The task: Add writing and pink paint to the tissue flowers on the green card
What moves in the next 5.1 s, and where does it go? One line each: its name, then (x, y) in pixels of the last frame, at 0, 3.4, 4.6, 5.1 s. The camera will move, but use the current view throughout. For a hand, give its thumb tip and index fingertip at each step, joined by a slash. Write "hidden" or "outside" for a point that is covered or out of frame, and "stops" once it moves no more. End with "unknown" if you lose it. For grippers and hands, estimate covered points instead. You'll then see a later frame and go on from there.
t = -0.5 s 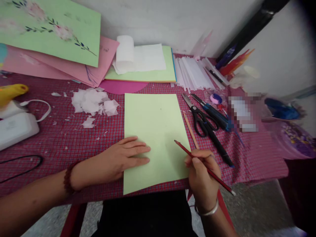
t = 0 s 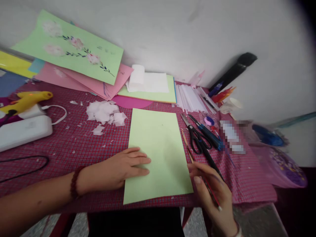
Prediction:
red pencil: (205, 181) (202, 96) stops
blank light green paper sheet: (157, 153) (161, 128) (165, 137) (165, 137)
left hand: (135, 175)/(149, 175) (133, 136)/(129, 147) (143, 158)/(145, 163) (157, 140)/(165, 135)
right hand: (197, 178)/(195, 166) (188, 195)/(180, 195) (179, 178)/(169, 180) (165, 131)/(163, 139)

